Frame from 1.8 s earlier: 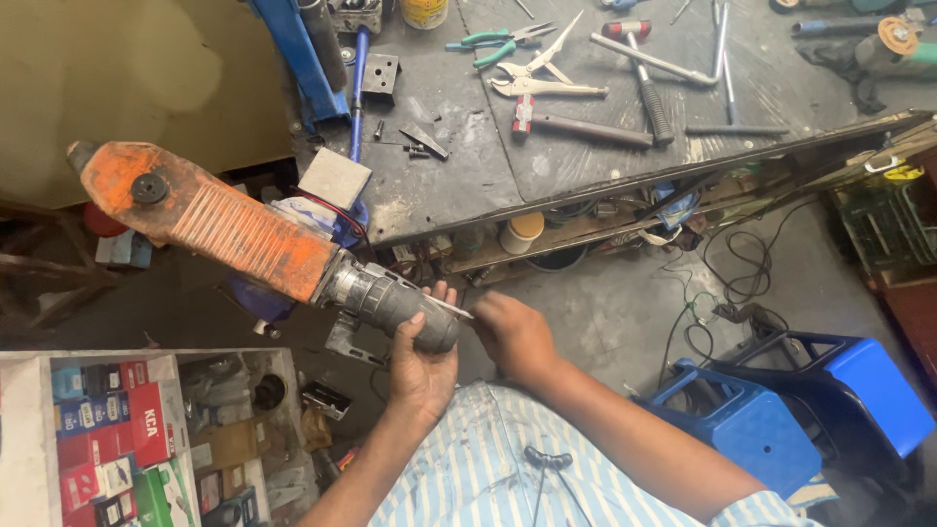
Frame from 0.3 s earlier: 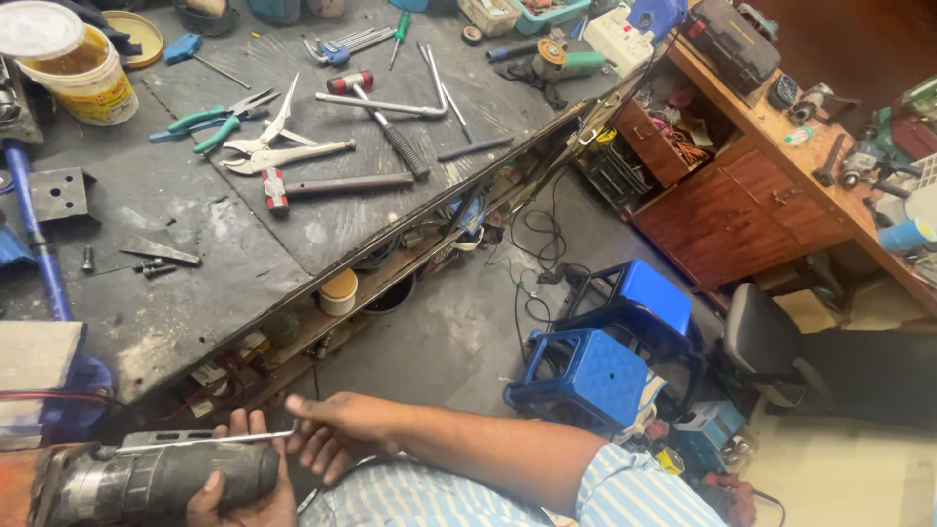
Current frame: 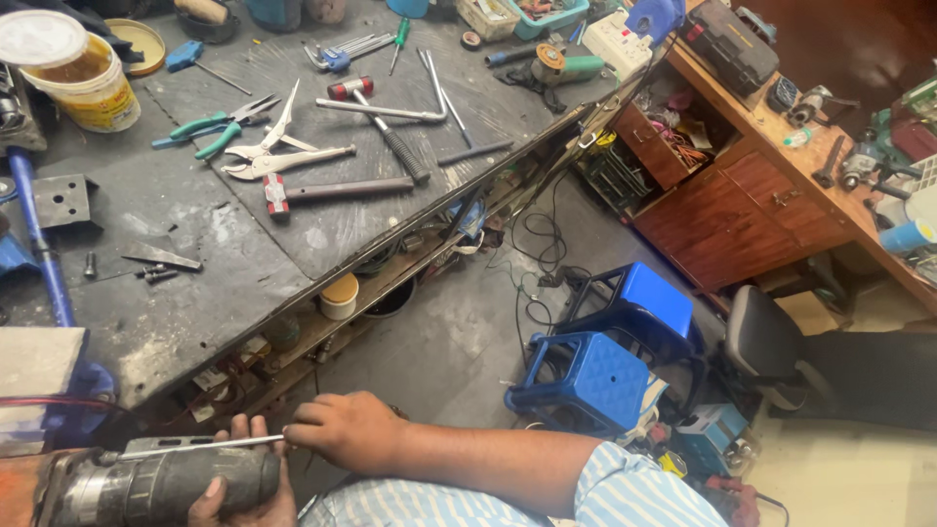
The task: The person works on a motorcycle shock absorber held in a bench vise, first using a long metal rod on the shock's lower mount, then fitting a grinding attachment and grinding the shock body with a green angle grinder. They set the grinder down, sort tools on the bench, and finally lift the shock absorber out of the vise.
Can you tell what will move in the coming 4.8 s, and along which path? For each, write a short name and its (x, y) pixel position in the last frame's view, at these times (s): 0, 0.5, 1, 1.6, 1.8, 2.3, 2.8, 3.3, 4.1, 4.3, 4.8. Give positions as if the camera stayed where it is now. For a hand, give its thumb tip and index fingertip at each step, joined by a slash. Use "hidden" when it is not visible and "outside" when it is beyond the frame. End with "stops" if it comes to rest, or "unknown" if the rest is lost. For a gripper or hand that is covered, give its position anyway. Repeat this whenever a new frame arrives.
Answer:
black hammer barrel with side handle: (179, 483) (174, 486) (198, 460) (195, 469) (195, 467) (208, 459) (196, 486) (199, 492) (197, 494) (190, 487) (196, 479)
long silver hex key: (212, 445) (211, 447) (277, 430) (269, 432) (264, 434) (274, 426) (241, 259) (225, 258) stops
left hand: (218, 473)/(224, 433) (217, 476)/(224, 434) (243, 464)/(238, 419) (240, 467)/(238, 420) (239, 467)/(236, 419) (249, 465)/(243, 419) (244, 478)/(247, 452) (259, 479)/(241, 462) outside/(226, 473) outside/(213, 473) (215, 526)/(227, 460)
right hand: (302, 449)/(299, 435) (298, 459)/(306, 434) (304, 429)/(305, 428) (310, 437)/(309, 425) (305, 441)/(298, 424) (318, 427)/(320, 423) (288, 288)/(291, 279) (175, 445)/(160, 441) (158, 440)/(150, 470) (165, 439)/(156, 465) (161, 437)/(149, 462)

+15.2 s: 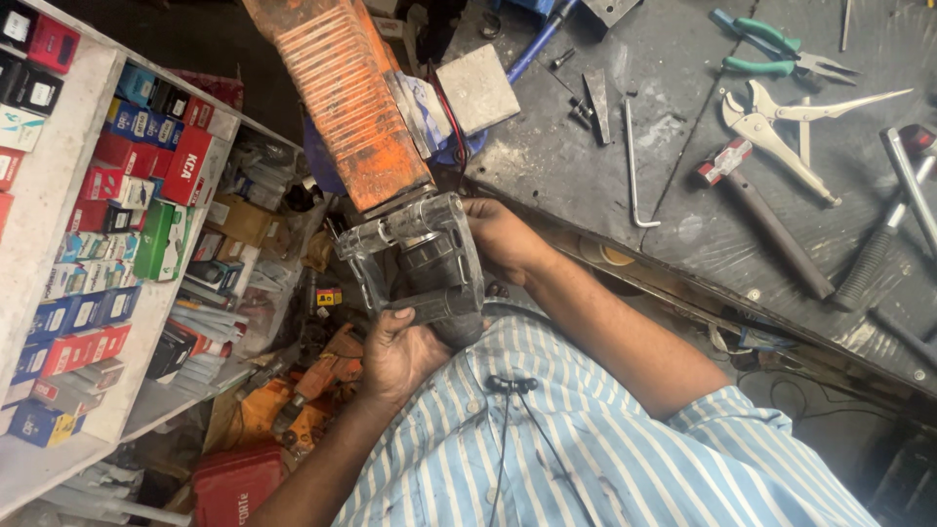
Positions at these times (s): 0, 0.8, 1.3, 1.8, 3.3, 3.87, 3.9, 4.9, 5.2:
black hammer barrel with side handle: (422, 259) (422, 259) (423, 261) (426, 271) (435, 296) (432, 296) (432, 295) (611, 259) (696, 164)
left hand: (406, 310)/(453, 281) (406, 310)/(451, 278) (406, 298)/(446, 273) (420, 304)/(455, 280) (442, 335)/(445, 276) (436, 338)/(445, 280) (436, 338)/(446, 281) (565, 297)/(569, 253) (643, 210)/(655, 195)
right hand: (441, 220)/(425, 220) (447, 219)/(430, 224) (576, 132)/(591, 129) (523, 220)/(525, 198) (486, 316)/(476, 264) (475, 322)/(465, 256) (476, 323)/(465, 258) (593, 285)/(606, 260) (693, 173)/(703, 155)

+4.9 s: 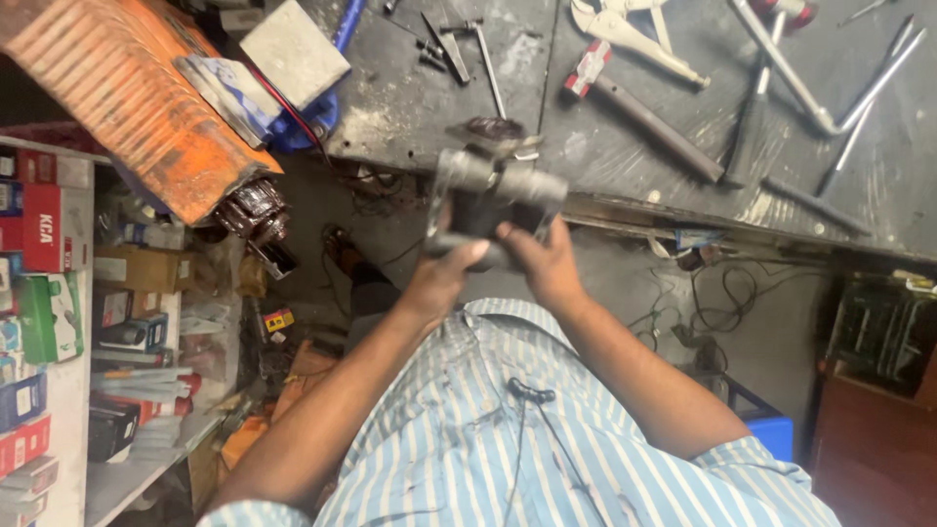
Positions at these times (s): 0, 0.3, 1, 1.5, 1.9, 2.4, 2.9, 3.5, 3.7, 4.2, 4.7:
orange demolition hammer body: (132, 102) (132, 102) (132, 102) (173, 106) (169, 105) (90, 58) (239, 112) (220, 116) (229, 117) (140, 86) outside
black hammer barrel with side handle: (492, 198) (543, 69) (516, 54) stops
metal vise handle: hidden hidden (177, 164) (246, 217) (134, 221) (127, 177) stops
left hand: (478, 250)/(475, 205) (525, 140)/(537, 121) (195, 200)/(133, 163) (288, 200)/(307, 227) (120, 260)/(205, 195) (59, 17)/outside outside outside outside outside outside
right hand: (504, 230)/(513, 202) (568, 89)/(574, 68) (280, 89)/outside (143, 88)/outside (141, 81)/outside (169, 118)/outside (393, 164)/(433, 123) (327, 253)/(372, 237) (343, 249)/(365, 235) (298, 209)/(332, 198) outside

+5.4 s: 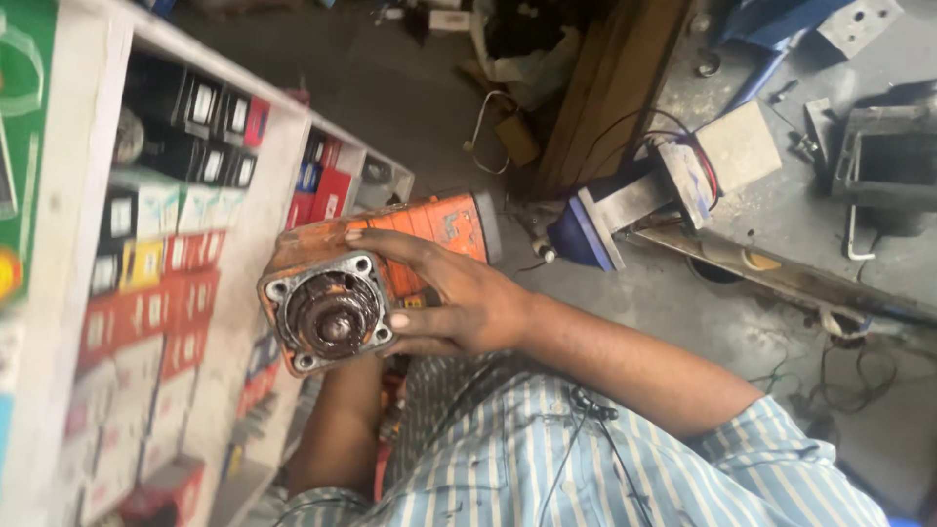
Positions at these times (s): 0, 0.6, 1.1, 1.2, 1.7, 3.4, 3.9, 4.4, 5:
orange demolition hammer body: (366, 271) (615, 444) (914, 503) outside outside hidden hidden hidden hidden
left hand: (335, 253)/(389, 235) (524, 390)/(567, 372) (808, 388)/(825, 418) (851, 390)/(859, 428) outside (918, 353)/(871, 335) unknown
right hand: (386, 352)/(372, 281) outside outside outside outside unknown

